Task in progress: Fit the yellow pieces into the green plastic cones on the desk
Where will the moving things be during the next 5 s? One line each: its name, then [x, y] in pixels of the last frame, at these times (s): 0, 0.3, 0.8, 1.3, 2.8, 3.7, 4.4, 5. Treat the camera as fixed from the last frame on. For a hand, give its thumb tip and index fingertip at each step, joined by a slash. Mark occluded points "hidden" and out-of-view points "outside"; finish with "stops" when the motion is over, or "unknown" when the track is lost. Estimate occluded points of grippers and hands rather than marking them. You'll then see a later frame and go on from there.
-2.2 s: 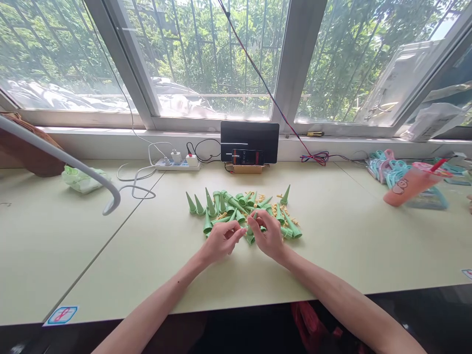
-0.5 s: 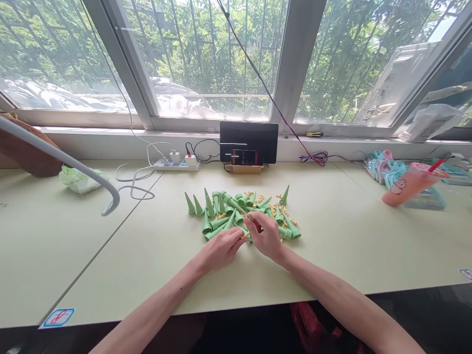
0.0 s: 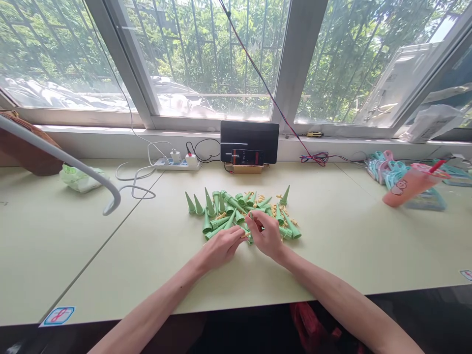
small yellow plastic piece: [246, 236] [246, 235] [246, 234] [247, 231] [242, 227] [244, 232] stops
left hand: [244, 238]/[238, 247] [243, 237]/[238, 246] [241, 237]/[240, 244] [243, 233]/[232, 243] [241, 228]/[230, 242] [243, 233]/[233, 243] stops

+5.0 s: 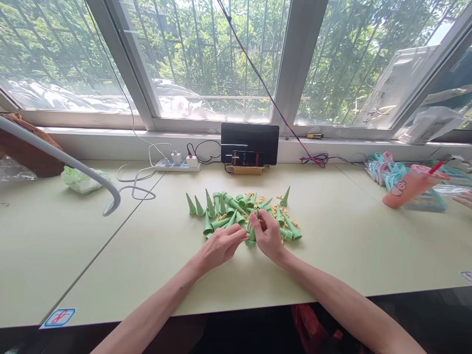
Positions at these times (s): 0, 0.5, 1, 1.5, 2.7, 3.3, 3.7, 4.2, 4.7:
small yellow plastic piece: [247, 235] [246, 231] [244, 233] [244, 235] [246, 237] [243, 225] stops
left hand: [243, 237]/[244, 242] [243, 230]/[233, 243] [244, 233]/[231, 243] [245, 237]/[232, 244] [246, 238]/[241, 245] [240, 225]/[236, 241] [239, 221]/[237, 236] [240, 220]/[236, 234] [241, 226]/[236, 238]
right hand: [253, 216]/[253, 224] [254, 219]/[252, 223] [250, 226]/[247, 230] [250, 224]/[247, 228] [250, 218]/[250, 226] [254, 222]/[249, 224] [250, 227]/[244, 227] stops

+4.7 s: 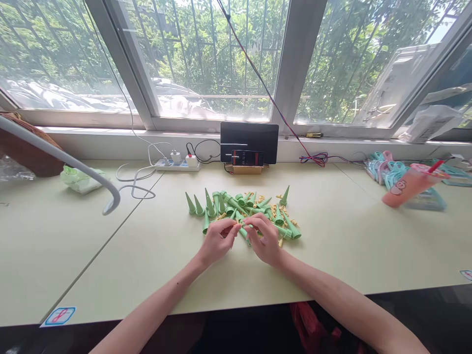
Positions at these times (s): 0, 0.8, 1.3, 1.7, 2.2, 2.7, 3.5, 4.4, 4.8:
small yellow plastic piece: [241, 225] [244, 232] [245, 233] [246, 233] [246, 233] [244, 229] [243, 227] [246, 236] [246, 235]
left hand: [240, 225]/[235, 237] [243, 232]/[234, 244] [243, 235]/[239, 245] [243, 236]/[242, 244] [242, 237]/[247, 241] [242, 226]/[240, 234] [244, 228]/[238, 244] [244, 238]/[234, 248] [245, 236]/[237, 245]
right hand: [248, 227]/[243, 227] [249, 219]/[253, 228] [250, 216]/[253, 228] [250, 215]/[252, 227] [250, 214]/[252, 227] [255, 216]/[252, 224] [252, 224]/[248, 230] [248, 220]/[251, 230] [250, 217]/[252, 229]

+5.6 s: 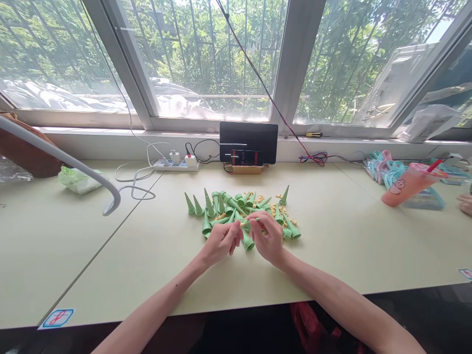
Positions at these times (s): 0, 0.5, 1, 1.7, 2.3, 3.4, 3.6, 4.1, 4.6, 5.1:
small yellow plastic piece: [243, 224] [243, 226] [244, 227] [246, 235] [246, 235] [247, 232] [247, 232] [246, 229] [248, 224] [249, 227]
left hand: [240, 222]/[241, 243] [240, 220]/[238, 241] [243, 227]/[238, 243] [245, 236]/[235, 245] [245, 237]/[238, 246] [246, 234]/[235, 245] [246, 235]/[235, 244] [246, 233]/[234, 243] [247, 235]/[247, 225] [247, 235]/[246, 227]
right hand: [254, 222]/[249, 225] [249, 230]/[244, 229] [253, 226]/[247, 230] [254, 218]/[252, 228] [252, 216]/[251, 227] [253, 222]/[252, 232] [253, 220]/[252, 230] [258, 214]/[255, 220] [265, 207]/[263, 205] [252, 213]/[252, 210]

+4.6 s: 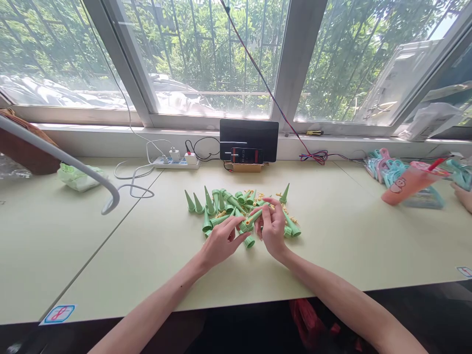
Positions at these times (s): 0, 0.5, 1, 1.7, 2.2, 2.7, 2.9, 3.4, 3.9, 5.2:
green plastic cone: [253, 218] [251, 221] [251, 221] [251, 221] [250, 222] [251, 221] [251, 221] [251, 221] [252, 220] [267, 216]
small yellow plastic piece: [248, 222] [249, 225] [249, 224] [249, 225] [249, 226] [250, 225] [250, 225] [246, 222] [246, 222] [270, 215]
left hand: [247, 233]/[247, 223] [247, 233]/[245, 224] [246, 234]/[246, 228] [246, 234]/[246, 227] [246, 234]/[245, 229] [246, 233]/[244, 229] [246, 234]/[245, 227] [247, 234]/[246, 225] [245, 232]/[246, 227] [269, 220]/[261, 224]
right hand: [265, 205]/[263, 203] [252, 211]/[252, 208] [253, 213]/[253, 209] [254, 214]/[254, 209] [254, 215]/[253, 210] [254, 212]/[254, 211] [255, 211]/[254, 211] [254, 211]/[254, 206] [256, 209]/[257, 202] [276, 196]/[275, 189]

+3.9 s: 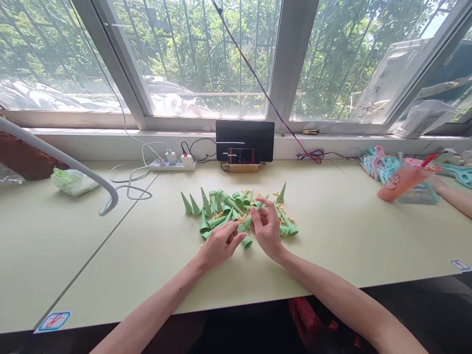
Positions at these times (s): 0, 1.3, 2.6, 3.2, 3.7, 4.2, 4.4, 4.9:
green plastic cone: [249, 220] [264, 216] [260, 240] [268, 232] [268, 232] [268, 232] hidden hidden
small yellow plastic piece: [243, 222] [267, 215] hidden hidden hidden hidden hidden hidden
green plastic cone: [246, 242] [246, 242] [246, 242] [246, 242] [247, 246] [244, 244] [250, 252] hidden
left hand: [243, 233]/[243, 227] [266, 220]/[258, 224] [266, 256]/[267, 245] [257, 245]/[254, 249] [251, 249]/[244, 248] [250, 239]/[242, 247] [255, 247]/[250, 251] unknown
right hand: [253, 209]/[254, 203] [273, 196]/[272, 189] [265, 197]/[261, 204] [266, 196]/[264, 206] [265, 197]/[266, 209] [267, 193]/[267, 203] [240, 204]/[240, 212] [213, 238]/[211, 248]

